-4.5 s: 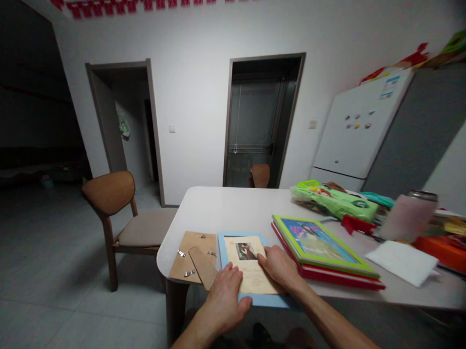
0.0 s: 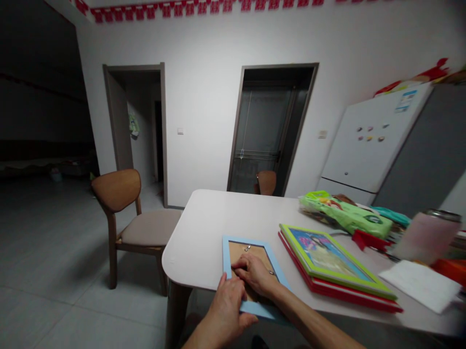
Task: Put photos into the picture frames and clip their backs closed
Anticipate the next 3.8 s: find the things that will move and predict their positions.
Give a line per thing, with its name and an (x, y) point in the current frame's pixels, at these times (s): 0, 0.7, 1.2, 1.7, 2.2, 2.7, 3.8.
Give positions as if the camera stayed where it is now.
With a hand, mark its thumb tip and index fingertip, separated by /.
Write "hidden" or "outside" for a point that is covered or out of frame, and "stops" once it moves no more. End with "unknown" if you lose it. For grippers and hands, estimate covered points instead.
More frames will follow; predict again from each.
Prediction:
light blue picture frame: (256, 274) (256, 274) (253, 276) (265, 246) (337, 240) (332, 250) (256, 207)
pink portrait photo with cream back: hidden hidden hidden (258, 242) (328, 239) (328, 250) hidden
lime green picture frame: (328, 257) (328, 257) (328, 257) (328, 257) (328, 257) (329, 269) (248, 216)
red picture frame with photo: (332, 286) (332, 286) (332, 286) (332, 286) (332, 286) (331, 284) (254, 233)
left hand: (256, 325)/(251, 298) (254, 324)/(249, 287) (255, 332)/(251, 289) (265, 258)/(261, 251) (314, 257)/(312, 250) (312, 282)/(306, 256) (259, 207)/(244, 188)
right hand: (239, 269)/(232, 271) (240, 245)/(242, 249) (242, 241)/(244, 245) (274, 264)/(260, 265) (358, 245)/(351, 246) (356, 264)/(356, 274) (279, 210)/(285, 183)

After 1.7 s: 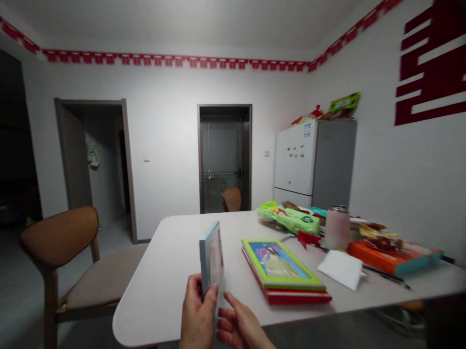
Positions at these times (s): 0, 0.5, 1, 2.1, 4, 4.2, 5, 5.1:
light blue picture frame: (212, 273) (275, 250) (277, 260) (206, 233) (227, 287) (231, 311) (219, 309) (219, 309)
brown backing board with stand: hidden hidden hidden hidden (224, 286) (228, 310) (219, 309) (219, 309)
pink portrait photo with cream back: (215, 269) (275, 249) (277, 259) hidden hidden hidden hidden hidden
lime green picture frame: (277, 262) (277, 262) (279, 279) (206, 242) stops
red picture frame with photo: (282, 291) (282, 291) (285, 294) (199, 261) stops
left hand: (213, 286)/(211, 279) (263, 270)/(262, 264) (267, 297)/(261, 271) (207, 233)/(195, 216) (237, 338)/(237, 291) outside/(247, 323) outside/(220, 340) outside/(217, 344)
right hand: (230, 289)/(220, 293) (293, 250)/(290, 252) (297, 267)/(300, 277) (221, 234)/(226, 207) (245, 270)/(235, 261) (244, 295)/(233, 286) (240, 299)/(235, 299) (238, 296)/(234, 298)

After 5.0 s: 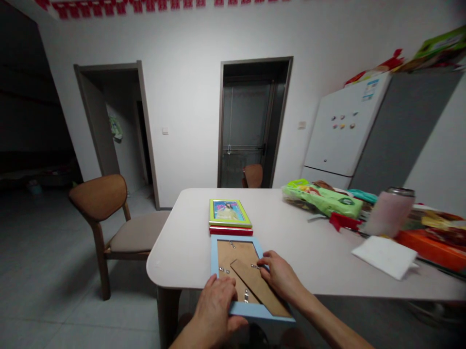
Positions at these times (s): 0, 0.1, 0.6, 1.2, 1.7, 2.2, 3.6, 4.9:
light blue picture frame: (246, 276) (246, 276) (246, 276) (246, 276) (246, 276) (246, 276) (251, 266) (246, 271)
brown backing board with stand: (245, 275) (245, 275) (245, 275) (245, 275) (245, 275) (236, 264) (183, 265) (183, 265)
pink portrait photo with cream back: hidden hidden hidden hidden hidden hidden (243, 261) (208, 265)
left hand: (247, 327)/(241, 296) (244, 328)/(239, 299) (244, 322)/(237, 296) (244, 323)/(235, 298) (244, 323)/(236, 298) (245, 317)/(239, 289) (255, 286)/(245, 255) (219, 298)/(217, 269)
right hand: (261, 267)/(256, 265) (260, 264)/(255, 265) (245, 295)/(239, 296) (224, 264)/(221, 266) (231, 243)/(229, 241) (245, 272)/(241, 264) (266, 252)/(265, 236) (233, 262)/(231, 251)

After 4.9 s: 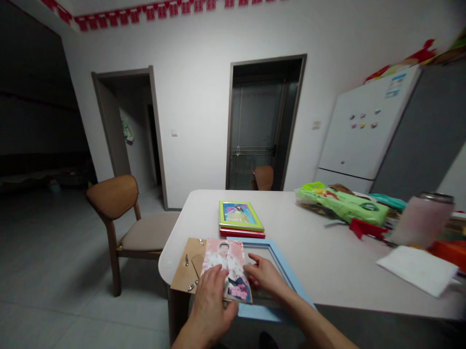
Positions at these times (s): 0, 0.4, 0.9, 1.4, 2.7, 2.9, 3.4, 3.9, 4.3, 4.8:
brown backing board with stand: (194, 266) (194, 266) (194, 266) (194, 266) (216, 263) (243, 268) (258, 270) (260, 274) stops
pink portrait photo with cream back: (226, 269) (233, 250) (267, 274) (258, 274) (262, 264) (262, 264) hidden hidden hidden hidden
left hand: (232, 303)/(229, 273) (229, 255)/(231, 245) (247, 298)/(240, 272) (260, 311)/(252, 285) (207, 290)/(207, 264) (242, 300)/(237, 266) (256, 298)/(253, 287) (265, 319)/(252, 282) (264, 321)/(253, 287) (263, 319)/(252, 282)
right hand: (246, 267)/(243, 254) (245, 247)/(242, 242) (281, 262)/(271, 251) (272, 262)/(272, 264) (233, 282)/(224, 260) (271, 288)/(256, 270) (277, 290)/(266, 276) (278, 267)/(272, 269) (283, 271)/(275, 274) (271, 307)/(258, 305)

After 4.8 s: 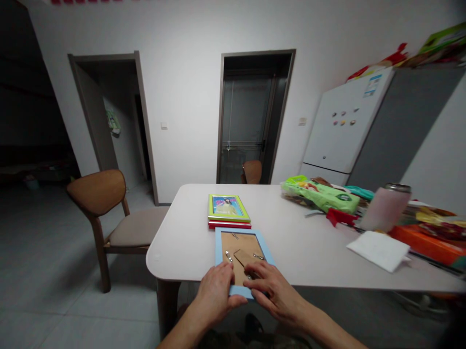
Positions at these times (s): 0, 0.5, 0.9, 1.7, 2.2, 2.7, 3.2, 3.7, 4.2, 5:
light blue picture frame: (245, 263) (245, 263) (245, 263) (245, 263) (252, 267) (298, 241) (315, 244) (309, 247) stops
brown backing board with stand: (244, 261) (244, 261) (244, 261) (244, 261) (249, 267) (288, 236) hidden hidden hidden hidden
lime green picture frame: (227, 207) (227, 207) (227, 207) (227, 207) (227, 207) (227, 207) (227, 207) (227, 207) (230, 224) (246, 270)
blue photo of woman in pale dress: (226, 207) (226, 207) (226, 207) (226, 207) (226, 207) (226, 207) (226, 207) (226, 207) (231, 223) hidden
left hand: (246, 303)/(237, 270) (245, 305)/(238, 285) (244, 307)/(237, 277) (244, 308)/(237, 274) (262, 326)/(253, 283) (290, 269)/(286, 260) (294, 271)/(293, 253) (250, 250)/(246, 238) (225, 230)/(226, 229) (258, 307)/(269, 290)
right hand: (253, 291)/(242, 290) (231, 264)/(228, 269) (233, 242)/(230, 242) (235, 234)/(235, 236) (238, 229)/(240, 234) (281, 260)/(269, 253) (334, 243)/(326, 238) (260, 224)/(260, 218) (236, 247)/(233, 238) unknown

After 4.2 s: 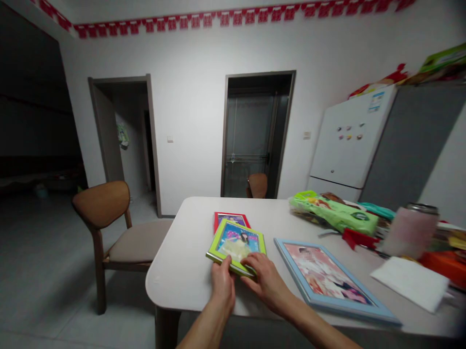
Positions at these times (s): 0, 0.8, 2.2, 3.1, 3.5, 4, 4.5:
lime green picture frame: (237, 245) (258, 305) (248, 308) (248, 308) (248, 308) (248, 308) (253, 294)
blue photo of woman in pale dress: (237, 243) hidden hidden hidden hidden hidden (250, 287)
brown backing board with stand: hidden (256, 301) (246, 291) (246, 291) (244, 289) (238, 274) (193, 280)
left hand: (232, 253)/(233, 250) outside/(285, 330) outside/(243, 320) outside/(244, 313) outside/(244, 317) (223, 277)/(218, 263) (175, 277)/(175, 266)

